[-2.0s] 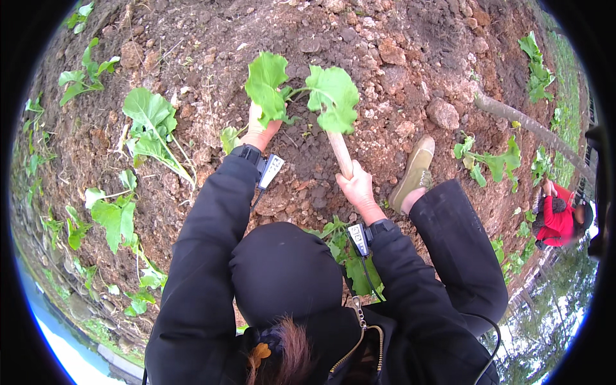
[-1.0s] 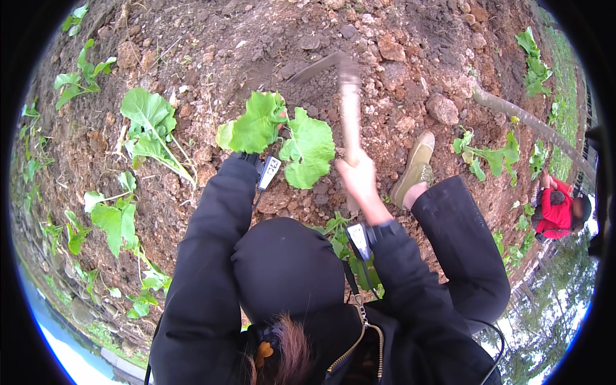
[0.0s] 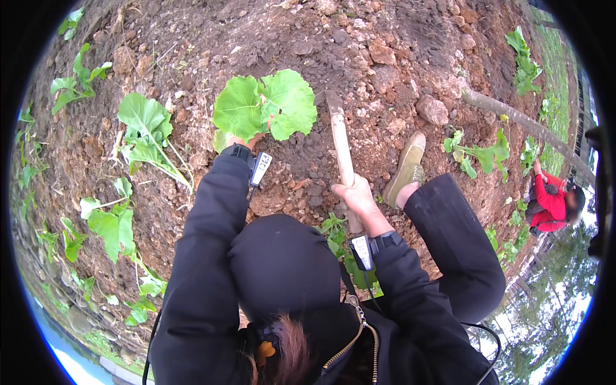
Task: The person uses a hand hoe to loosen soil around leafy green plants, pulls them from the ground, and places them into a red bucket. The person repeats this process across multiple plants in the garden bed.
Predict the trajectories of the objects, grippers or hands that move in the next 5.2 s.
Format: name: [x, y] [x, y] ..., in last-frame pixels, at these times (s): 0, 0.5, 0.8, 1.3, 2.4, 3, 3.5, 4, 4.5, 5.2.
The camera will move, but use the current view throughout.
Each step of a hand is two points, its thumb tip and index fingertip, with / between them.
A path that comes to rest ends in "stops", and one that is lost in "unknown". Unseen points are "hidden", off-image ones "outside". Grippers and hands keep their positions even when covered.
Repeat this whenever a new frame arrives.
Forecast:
hand hoe with wooden handle: [341, 144] [349, 159] [341, 133] [351, 102] [345, 32] [329, 14] outside [447, 30] [445, 41] [450, 68]
small green seedling with broad leaves: [263, 108] [288, 116] [274, 117] [291, 86] stops
large leafy seedling with long stems: [149, 135] [149, 135] [149, 135] [149, 135] [152, 131] [141, 153] [52, 101] outside outside outside
left hand: [263, 100]/[263, 91] [269, 104]/[269, 94] [271, 94]/[270, 97] [267, 101]/[272, 95] [198, 175]/[173, 168] [169, 191]/[165, 191] [122, 112]/[123, 107] outside [394, 13]/[389, 14] [387, 16]/[382, 12]
right hand: [334, 187]/[341, 185] [340, 179]/[349, 175] [342, 171]/[349, 165] [366, 149]/[372, 141] [379, 61]/[385, 57] [377, 42]/[377, 28] [477, 20]/[474, 8] [446, 55]/[447, 57] [443, 67]/[443, 66] [452, 96]/[453, 97]

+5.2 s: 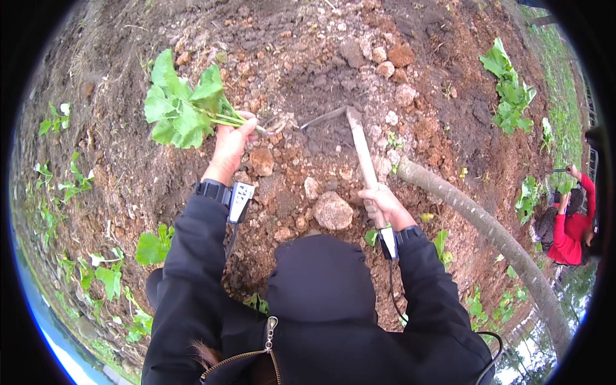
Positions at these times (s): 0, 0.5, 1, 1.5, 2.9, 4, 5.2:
hand hoe with wooden handle: [361, 149] [358, 130] [359, 136] [358, 142] [382, 128] [346, 134] [345, 157]
large leafy seedling with long stems: [194, 108] [236, 84] [304, 69] [322, 94] [299, 96] [291, 92] [314, 98]
left hand: [254, 122]/[252, 117] [284, 110]/[281, 103] [306, 104]/[307, 96] [303, 109]/[310, 104] [299, 109]/[299, 101] [298, 107]/[298, 97] [305, 112]/[308, 102]
right hand: [360, 188]/[366, 187] [365, 164]/[374, 156] [363, 180]/[371, 174] [362, 188]/[372, 184] [374, 164]/[378, 164] [373, 174]/[376, 166] [368, 199]/[371, 191]

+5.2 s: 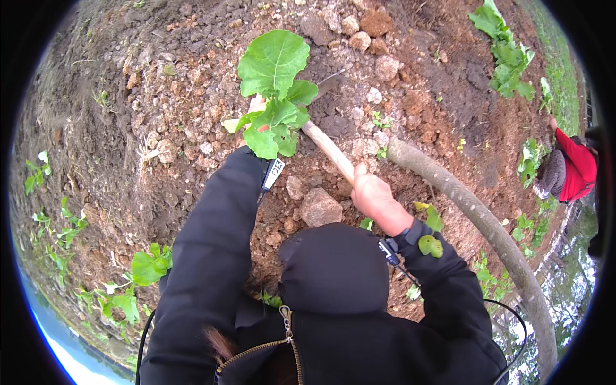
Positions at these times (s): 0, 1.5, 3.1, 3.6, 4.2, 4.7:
hand hoe with wooden handle: [327, 146] [406, 326] [368, 377] [446, 371] [415, 383] [463, 372]
left hand: [274, 105]/[277, 92] [188, 347]/[186, 343] outside outside [344, 381]/[336, 377] outside
right hand: [358, 189]/[361, 179] [409, 352]/[420, 345] [350, 377]/[350, 373] outside/[423, 380] outside outside/[450, 379]

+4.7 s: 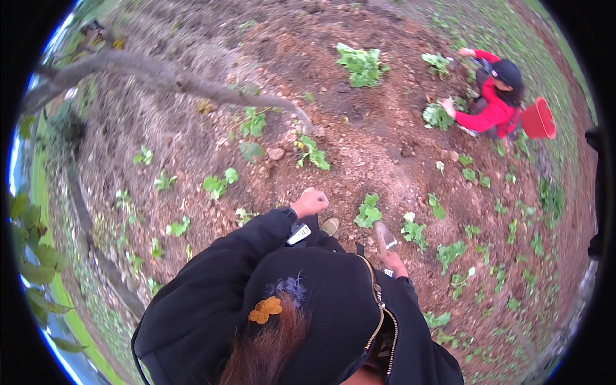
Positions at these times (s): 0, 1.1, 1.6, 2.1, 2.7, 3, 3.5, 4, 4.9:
hand hoe with wooden handle: [383, 241] [428, 292] [401, 284] [475, 193] [455, 99] [421, 83] [364, 52] [381, 47] [388, 48]
left hand: [327, 205]/[327, 205] [311, 174]/[312, 173] [346, 151]/[346, 150] [405, 109]/[401, 109] [442, 123]/[441, 125] [399, 102]/[399, 105] [347, 75]/[344, 77] [356, 67]/[355, 68] [461, 149]/[461, 149]
right hand: [376, 255]/[381, 260] [406, 288]/[404, 292] [388, 283]/[385, 284] [454, 210]/[449, 214] [467, 131]/[461, 133] [474, 172]/[472, 176] [466, 177]/[465, 179] [470, 161]/[468, 163] [471, 212]/[468, 213]

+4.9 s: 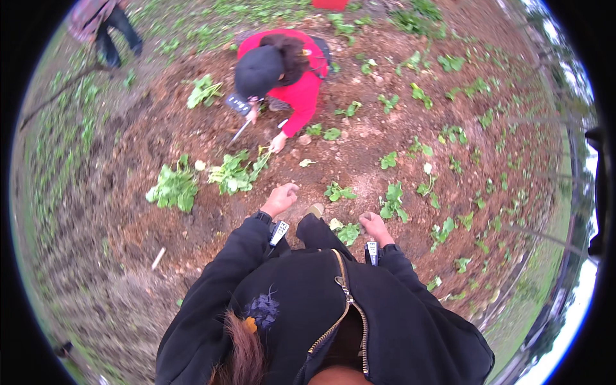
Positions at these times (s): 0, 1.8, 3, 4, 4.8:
red plastic bucket: [330, 4] [330, 4] [330, 4] [330, 4] outside
left hand: [290, 198]/[291, 191] [353, 78]/[353, 78] [339, 41]/[338, 43] outside outside
right hand: [360, 219]/[360, 220] [463, 146]/[466, 148] [436, 58]/[436, 60] outside outside

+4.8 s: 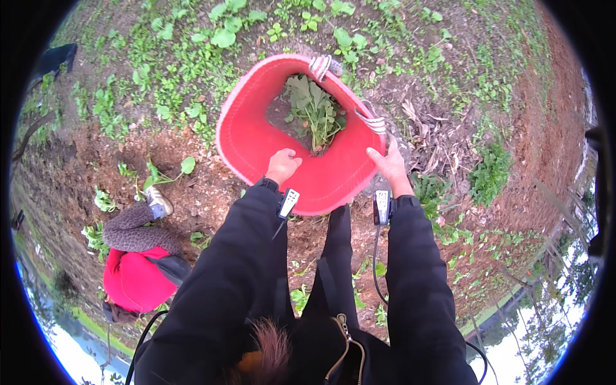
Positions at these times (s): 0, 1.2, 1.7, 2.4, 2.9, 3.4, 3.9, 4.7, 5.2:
red plastic bucket: [300, 135] [301, 120] outside stops
bunch of leafy green seedlings: [313, 111] [311, 118] [270, 150] [385, 287] [385, 320] [397, 345] [432, 357] [442, 334] [500, 202]
left hand: [301, 160]/[292, 153] [313, 126]/[320, 129] [275, 167]/[301, 159] [354, 346]/[338, 323] [351, 364]/[342, 342] [345, 383]/[349, 365] outside/[375, 369] outside/[396, 379] outside
right hand: [373, 148]/[390, 138] [377, 144]/[382, 140] [364, 174]/[366, 156] [402, 330]/[393, 299] [381, 349]/[383, 320] [408, 348]/[411, 327] [414, 356]/[425, 336] [407, 331]/[415, 315] [489, 247]/[489, 231]

